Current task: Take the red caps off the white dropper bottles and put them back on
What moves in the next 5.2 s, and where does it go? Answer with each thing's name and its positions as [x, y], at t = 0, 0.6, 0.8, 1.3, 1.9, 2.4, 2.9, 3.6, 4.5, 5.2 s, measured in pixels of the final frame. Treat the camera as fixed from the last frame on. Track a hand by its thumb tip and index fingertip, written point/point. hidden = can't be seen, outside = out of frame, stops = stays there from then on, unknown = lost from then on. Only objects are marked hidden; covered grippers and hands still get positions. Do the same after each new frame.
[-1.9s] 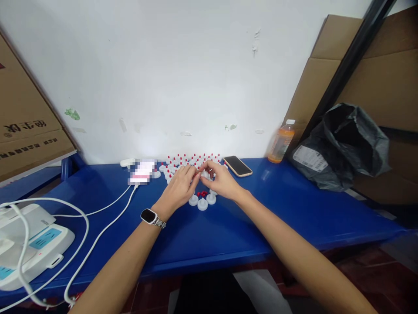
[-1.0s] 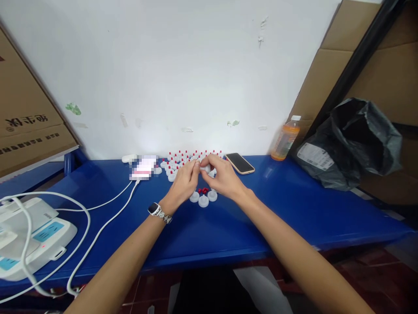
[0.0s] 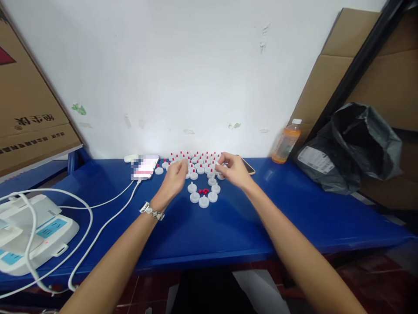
white dropper bottle top: [219, 168] [203, 178] hidden hidden hidden hidden hidden hidden hidden hidden
white dropper bottle top: hidden hidden hidden [194, 173] [204, 171] [218, 163] [205, 173] hidden hidden hidden
white dropper bottle top: hidden hidden hidden hidden hidden hidden hidden [200, 168] [206, 172] [208, 176]
left hand: [188, 160]/[185, 174] [196, 172]/[196, 178] [192, 172]/[193, 177] [186, 170]/[186, 175] [199, 172]/[198, 175] [199, 167]/[197, 177] [195, 172]/[198, 178] [191, 170]/[194, 178] [202, 169]/[203, 177] [205, 176]/[204, 182]
right hand: [215, 168]/[218, 168] [203, 175]/[202, 176] [198, 177]/[197, 179] [194, 172]/[196, 171] [203, 174]/[201, 171] [216, 165]/[213, 163] [206, 172]/[205, 173] [200, 167]/[202, 167] [207, 173]/[205, 172] [206, 179]/[206, 177]

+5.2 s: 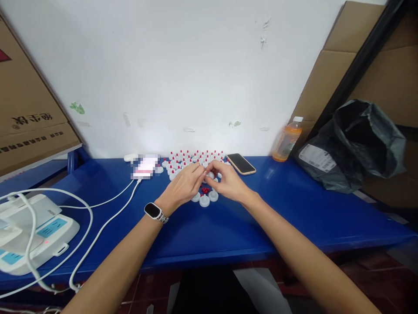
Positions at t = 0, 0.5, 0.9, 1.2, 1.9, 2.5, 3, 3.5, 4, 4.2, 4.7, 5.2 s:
white dropper bottle top: [210, 174] [211, 168] [213, 167] [202, 167] hidden hidden hidden hidden hidden hidden hidden hidden
white dropper bottle top: hidden hidden hidden hidden [193, 166] [207, 174] [214, 166] [196, 171] hidden hidden hidden hidden
white dropper bottle top: hidden hidden hidden hidden hidden hidden hidden hidden hidden [187, 170] [192, 163] [210, 166]
left hand: [206, 175]/[205, 181] [191, 160]/[188, 174] [207, 184]/[206, 186] [191, 170]/[192, 175] [183, 168]/[183, 172] [204, 174]/[202, 177] [202, 171]/[200, 179] [183, 166]/[184, 171] [177, 166]/[179, 170] [178, 167]/[179, 171] [185, 166]/[187, 167] [194, 163]/[195, 173]
right hand: [208, 178]/[207, 176] [217, 167]/[209, 167] [209, 167]/[210, 166] [202, 165]/[201, 167] [193, 164]/[194, 165] [205, 178]/[203, 172] [216, 167]/[213, 164] [196, 168]/[194, 169] [184, 168]/[189, 167] [186, 169]/[189, 169] [196, 161]/[194, 160] [209, 169]/[207, 167]

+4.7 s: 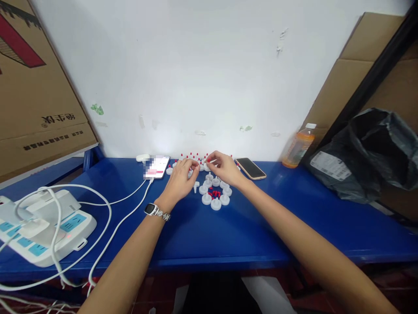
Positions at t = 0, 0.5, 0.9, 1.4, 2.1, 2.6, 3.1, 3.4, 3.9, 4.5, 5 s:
white dropper bottle top: [205, 166] [224, 169] [224, 173] [202, 174] hidden hidden hidden hidden hidden hidden hidden
white dropper bottle top: hidden hidden hidden hidden hidden [198, 170] [202, 164] [215, 173] [218, 173] [222, 179] [224, 173]
left hand: [199, 168]/[200, 169] [209, 165]/[209, 175] [214, 178]/[215, 180] [202, 197]/[195, 196] [196, 169]/[197, 175] [190, 172]/[190, 178] [193, 172]/[192, 176] [211, 175]/[208, 176] [215, 169]/[214, 178] [220, 179]/[217, 188] [217, 179]/[212, 186]
right hand: [209, 164]/[207, 162] [223, 172]/[220, 170] [222, 175]/[221, 172] [203, 172]/[201, 173] [203, 161]/[205, 161] [199, 170]/[199, 171] [202, 159]/[200, 158] [216, 176]/[214, 172] [221, 174]/[217, 173] [219, 186]/[220, 184] [224, 173]/[223, 171]

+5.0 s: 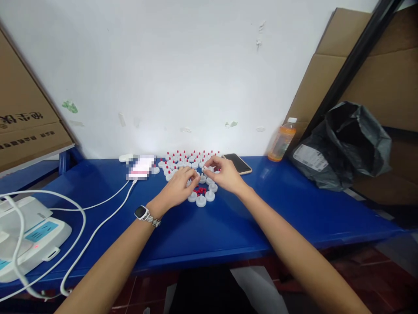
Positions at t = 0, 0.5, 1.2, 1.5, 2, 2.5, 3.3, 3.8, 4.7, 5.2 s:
white dropper bottle top: [207, 170] [199, 163] hidden hidden hidden hidden hidden hidden hidden hidden
white dropper bottle top: hidden hidden hidden [188, 165] [199, 169] [198, 169] [195, 171] [187, 173] hidden hidden
left hand: [200, 177]/[196, 184] [183, 176]/[192, 169] [181, 175]/[187, 168] [176, 172]/[181, 168] [198, 178]/[196, 169] [201, 176]/[202, 163] [199, 173]/[197, 166] [193, 171]/[191, 167] [188, 174]/[187, 173] [195, 171]/[196, 161]
right hand: [206, 170]/[206, 169] [200, 160]/[199, 161] [193, 159]/[193, 158] [186, 163]/[188, 162] [201, 164]/[204, 164] [202, 160]/[205, 175] [199, 176]/[204, 182] [203, 161]/[202, 162] [194, 161]/[196, 162] [199, 161]/[203, 170]

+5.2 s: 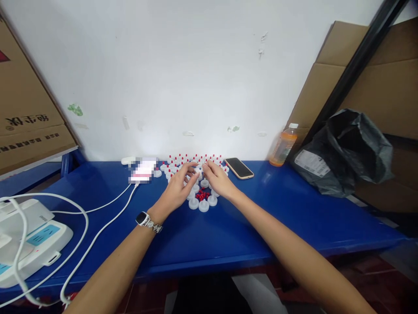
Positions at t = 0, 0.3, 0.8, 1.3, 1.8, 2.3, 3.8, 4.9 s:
white dropper bottle top: [199, 169] [199, 171] [194, 172] [187, 178] hidden hidden hidden hidden
white dropper bottle top: hidden hidden hidden hidden [207, 171] [208, 172] [200, 175] [194, 181]
left hand: [199, 175]/[200, 165] [204, 176]/[203, 167] [197, 175]/[196, 168] [194, 174]/[191, 170] [196, 176]/[195, 176] [199, 178]/[197, 175] [205, 181]/[203, 172] [199, 179]/[198, 180]
right hand: [203, 165]/[206, 174] [202, 162]/[209, 178] [202, 178]/[203, 181] [200, 161]/[200, 162] [205, 166]/[207, 167] [213, 167]/[211, 167] [204, 173]/[206, 174] [206, 168]/[207, 168]

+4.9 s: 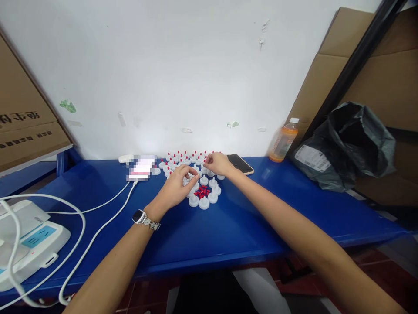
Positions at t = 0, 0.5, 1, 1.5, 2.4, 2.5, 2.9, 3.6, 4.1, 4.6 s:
white dropper bottle top: [206, 167] [199, 167] [199, 167] [200, 168] [201, 170] [202, 171] [197, 172] [194, 178] hidden hidden
white dropper bottle top: hidden hidden hidden hidden hidden hidden hidden hidden [206, 171] [197, 169]
left hand: [199, 176]/[198, 177] [202, 173]/[201, 163] [202, 170]/[201, 165] [203, 171]/[203, 165] [204, 177]/[205, 167] [199, 177]/[202, 166] [199, 177]/[197, 168] [198, 179]/[197, 181] [197, 180]/[196, 182] [202, 173]/[202, 165]
right hand: [206, 165]/[207, 165] [204, 161]/[209, 171] [206, 159]/[212, 174] [205, 161]/[209, 177] [202, 162]/[212, 177] [208, 160]/[219, 173] [204, 176]/[207, 182] [215, 172]/[213, 173] [206, 171]/[208, 170] [201, 165]/[205, 170]

